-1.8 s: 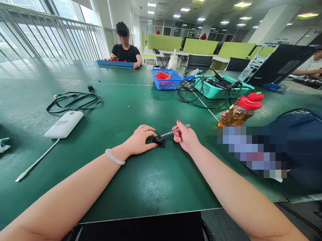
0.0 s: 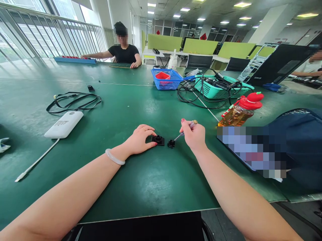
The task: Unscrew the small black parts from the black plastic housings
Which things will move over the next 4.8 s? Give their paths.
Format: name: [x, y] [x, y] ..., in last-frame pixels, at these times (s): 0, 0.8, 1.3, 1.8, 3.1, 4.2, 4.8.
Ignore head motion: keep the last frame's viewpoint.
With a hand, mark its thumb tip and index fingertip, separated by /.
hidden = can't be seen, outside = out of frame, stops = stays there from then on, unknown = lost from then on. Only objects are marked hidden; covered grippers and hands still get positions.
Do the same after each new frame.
slim screwdriver with clear handle: [185, 131] [173, 139] [178, 130] [172, 129] [168, 131] [186, 131] [186, 127]
black plastic housing: [157, 141] [156, 140] [156, 139] [156, 140] [155, 138] [147, 129] hidden
left hand: [157, 143]/[156, 138] [157, 145]/[157, 137] [155, 143]/[156, 136] [155, 143]/[157, 136] [156, 143]/[155, 135] [147, 131]/[146, 126] [153, 139]/[156, 127]
right hand: [181, 118]/[182, 134] [165, 135]/[170, 146] [175, 121]/[173, 132] [170, 125]/[171, 124] [169, 127]/[170, 127] [191, 114]/[189, 119] [195, 113]/[193, 117]

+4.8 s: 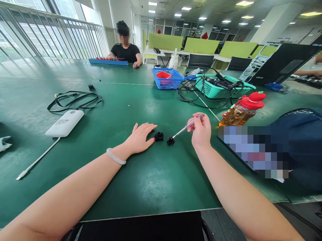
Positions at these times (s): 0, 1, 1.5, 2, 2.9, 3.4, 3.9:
slim screwdriver with clear handle: [187, 127] [181, 127] [180, 126] [179, 131] stops
black plastic housing: hidden hidden hidden hidden [64, 171] [50, 165] [50, 165]
small black switch part: [171, 141] [168, 140] [166, 143] [161, 142] hidden hidden hidden
left hand: [154, 139]/[157, 127] [152, 141]/[158, 131] [156, 139]/[159, 131] [164, 146]/[164, 130] [78, 168]/[82, 164] unknown
right hand: [196, 113]/[194, 117] [187, 118]/[186, 119] [180, 120]/[184, 120] [179, 122]/[180, 123] [182, 121]/[182, 122] stops

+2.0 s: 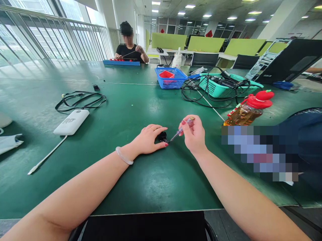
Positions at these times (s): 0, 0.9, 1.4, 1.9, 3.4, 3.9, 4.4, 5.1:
black plastic housing: hidden [70, 168] [57, 161] [57, 161] hidden hidden hidden hidden
black plastic housing: hidden hidden hidden hidden [58, 162] [61, 163] [74, 162] [156, 133]
left hand: [166, 145]/[167, 129] [82, 165]/[87, 161] unknown
right hand: [182, 121]/[183, 122] [184, 120]/[184, 121] [185, 119]/[184, 121] [184, 119]/[185, 121] [184, 119]/[185, 121] [184, 119]/[184, 121] [182, 121]/[182, 121] [175, 125]/[176, 122]

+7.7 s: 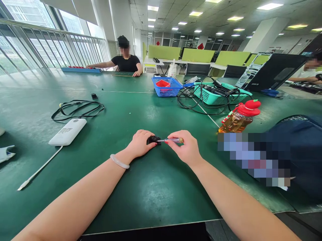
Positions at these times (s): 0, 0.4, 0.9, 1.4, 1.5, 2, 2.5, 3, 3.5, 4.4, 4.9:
slim screwdriver with clear handle: [171, 141] [162, 151] [161, 154] [172, 135] [172, 135] [170, 141] [165, 151] [169, 148] [166, 152] stops
right hand: [166, 140]/[168, 140] [156, 156]/[157, 156] [162, 152]/[151, 153] [171, 134]/[173, 133] [170, 136]/[173, 135] [166, 141]/[169, 142] [157, 153]/[160, 153] [161, 152]/[163, 150] [158, 155]/[163, 155] [158, 155]/[164, 158] [159, 155]/[165, 158]

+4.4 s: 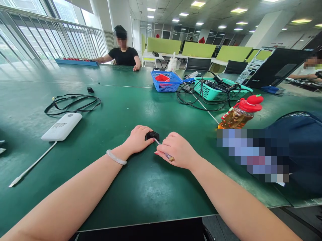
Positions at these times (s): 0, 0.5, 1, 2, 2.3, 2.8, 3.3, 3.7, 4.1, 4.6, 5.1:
slim screwdriver with clear handle: [164, 149] [164, 149] [166, 147] [171, 133] [175, 131] [172, 135] [179, 128] [174, 132] [170, 138] [171, 138] [165, 146]
small black switch part: hidden hidden hidden [155, 137] [156, 137] [156, 137] [157, 130] stops
left hand: [153, 139]/[153, 134] [153, 139]/[152, 133] [154, 139]/[153, 134] [156, 143]/[156, 138] stops
right hand: [156, 151]/[162, 154] [157, 151]/[163, 154] [160, 147]/[164, 152] [172, 127]/[167, 134] [180, 120]/[176, 131] [173, 125]/[170, 136] [179, 120]/[177, 126] [173, 125]/[170, 133] [166, 137]/[164, 142] [166, 136]/[166, 143] [160, 147]/[159, 151]

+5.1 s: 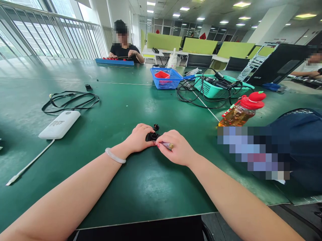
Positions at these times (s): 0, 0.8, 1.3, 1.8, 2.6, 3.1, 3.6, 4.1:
slim screwdriver with clear handle: [165, 144] [172, 133] [172, 128] [168, 130] [168, 131] [176, 128] [175, 129] [184, 125]
black plastic housing: [152, 137] [153, 137] [145, 128] [145, 128] [147, 131] [149, 133] [154, 135] [161, 155]
small black switch part: [156, 127] [156, 127] [156, 127] [156, 127] [156, 127] [156, 127] [158, 133] [167, 156]
left hand: [157, 143]/[155, 135] [157, 141]/[155, 134] [146, 127]/[147, 124] [145, 129]/[148, 127] [158, 140]/[154, 136] [152, 136]/[153, 130] [160, 139]/[159, 129] [164, 156]/[163, 155]
right hand: [159, 144]/[158, 149] [167, 130]/[166, 138] [171, 127]/[167, 129] [165, 131]/[163, 132] [166, 132]/[162, 132] [174, 126]/[169, 129] [175, 127]/[171, 130] [185, 122]/[180, 125]

